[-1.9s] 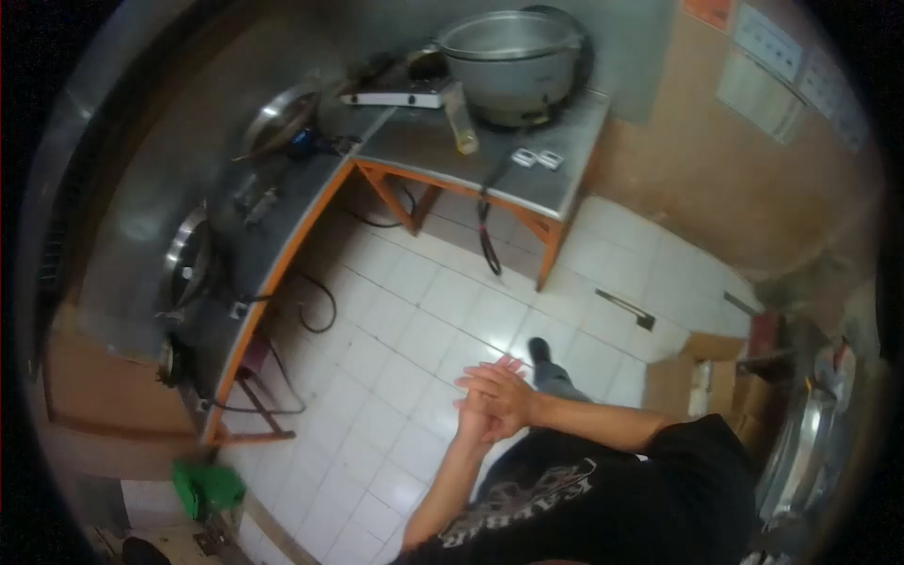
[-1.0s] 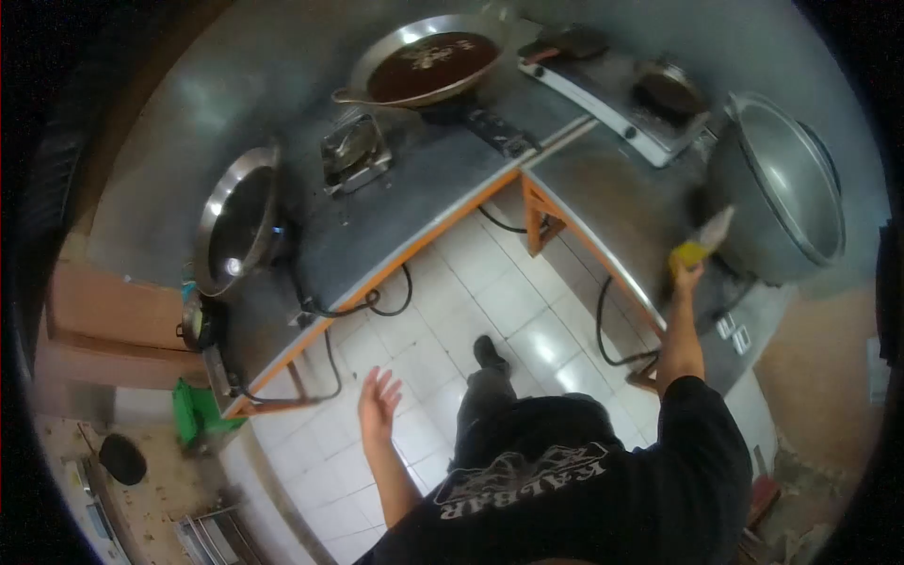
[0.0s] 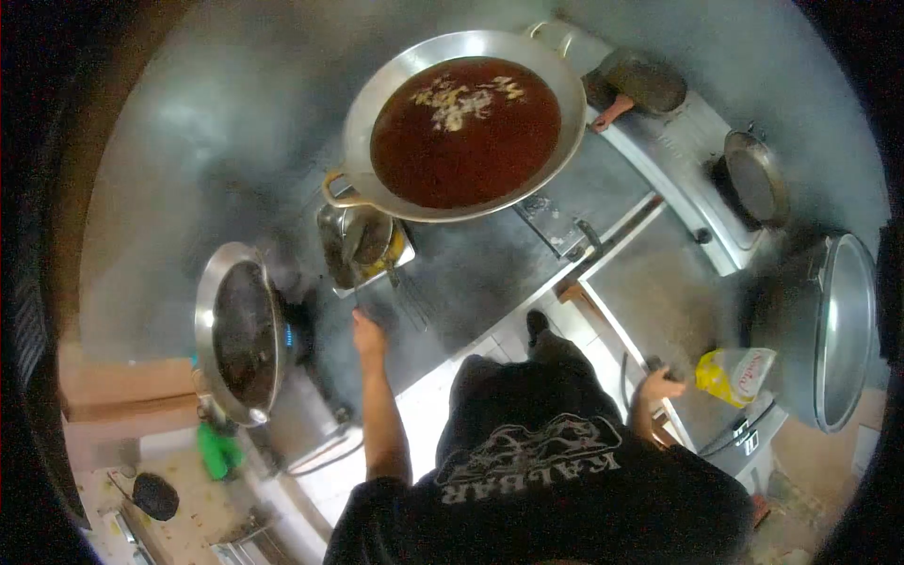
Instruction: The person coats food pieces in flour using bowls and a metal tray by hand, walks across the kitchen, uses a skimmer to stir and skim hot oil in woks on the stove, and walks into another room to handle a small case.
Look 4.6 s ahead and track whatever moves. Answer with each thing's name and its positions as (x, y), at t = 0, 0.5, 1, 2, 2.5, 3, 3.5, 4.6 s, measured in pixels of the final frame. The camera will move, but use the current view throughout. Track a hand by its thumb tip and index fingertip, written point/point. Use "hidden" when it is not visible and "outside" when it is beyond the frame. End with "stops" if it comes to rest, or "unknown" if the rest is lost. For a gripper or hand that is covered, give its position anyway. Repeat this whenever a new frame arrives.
long-handled metal mesh skimmer: (353, 257) (334, 102) (449, 117) (521, 128) (510, 101) (510, 128) (511, 134) (377, 180)
left hand: (371, 323)/(354, 311) (308, 204)/(302, 175) (415, 166)/(426, 156) (449, 191)/(468, 179) (453, 189)/(471, 174) (452, 200)/(467, 189) (448, 209)/(460, 195) (337, 301)/(333, 267)
right hand: (665, 364)/(684, 373) (620, 281)/(627, 282) stops

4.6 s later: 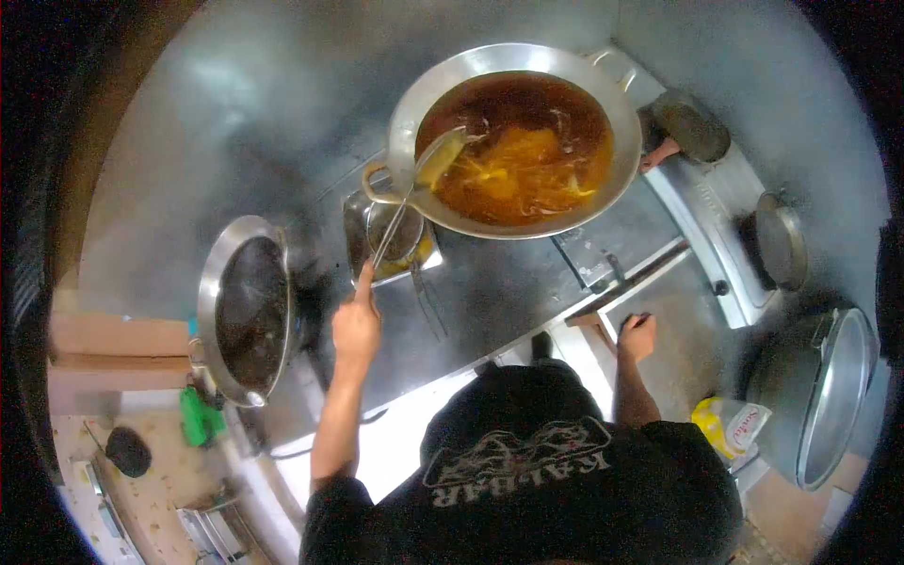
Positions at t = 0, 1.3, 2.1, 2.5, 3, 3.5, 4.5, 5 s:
long-handled metal mesh skimmer: (422, 181) (342, 189) (348, 258) (350, 258) (317, 250) (202, 356) (254, 294) (241, 290)
left hand: (366, 301)/(367, 264) (342, 291)/(348, 270) (363, 322)/(352, 297) (365, 322)/(357, 298) (339, 347)/(329, 323) (219, 409)/(209, 396) (239, 374)/(243, 352) (234, 373)/(235, 351)
right hand: (638, 317)/(643, 319) (428, 255)/(422, 263) (427, 261)/(420, 267) (423, 259)/(415, 270) (499, 312)/(499, 326) (578, 371)/(577, 372) (590, 361)/(584, 371) (581, 342)/(575, 352)

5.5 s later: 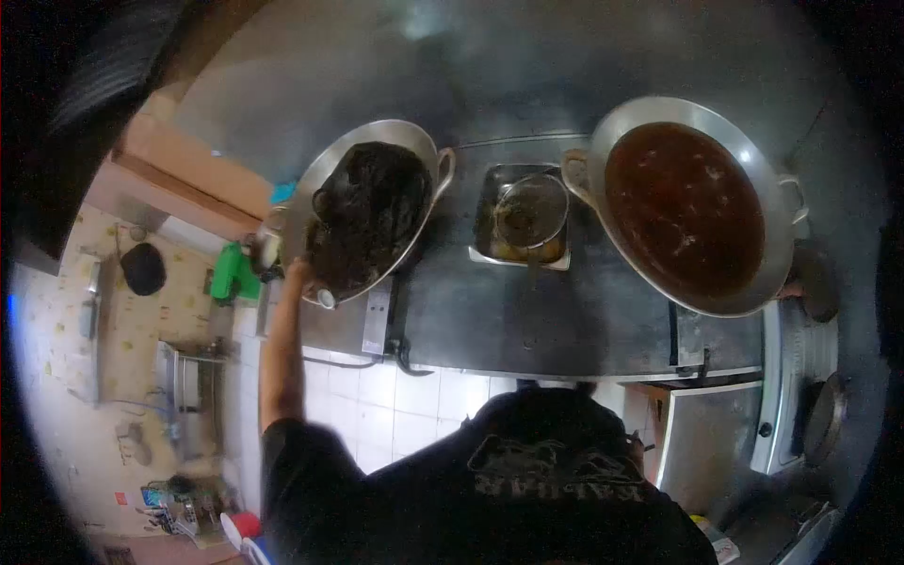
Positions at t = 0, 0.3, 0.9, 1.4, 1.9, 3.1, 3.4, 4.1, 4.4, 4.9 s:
long-handled metal mesh skimmer: (319, 219) (363, 201) (393, 193) (490, 173) (463, 280) hidden hidden hidden hidden hidden
left hand: (307, 266)/(306, 254) (345, 253)/(356, 237) (357, 262)/(364, 242) (460, 274)/(453, 239) (454, 398)/(447, 375) (225, 527)/(232, 518) (225, 540)/(224, 537) outside outside outside
right hand: (635, 427)/(624, 433) (635, 425)/(623, 427) (635, 425)/(625, 428) (629, 409)/(623, 413) (580, 420)/(578, 419) (241, 515)/(250, 519) (229, 546)/(239, 554) (216, 547)/(219, 546) outside outside

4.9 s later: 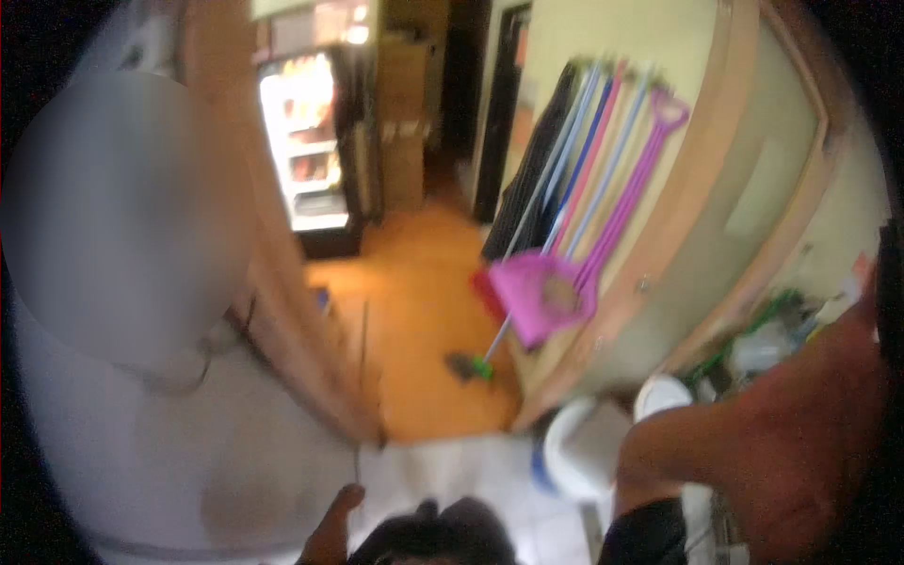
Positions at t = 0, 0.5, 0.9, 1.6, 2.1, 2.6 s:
left hand: (370, 485)/(365, 489) (381, 365)/(377, 364) (355, 317)/(358, 324) (395, 125)/(397, 124) (418, 43)/(418, 40) (423, 34)/(422, 32)
right hand: (771, 520)/(824, 472) (559, 126)/(570, 112) (478, 87)/(483, 80) (468, 238)/(473, 244) (478, 170)/(478, 172) (454, 138)/(454, 139)

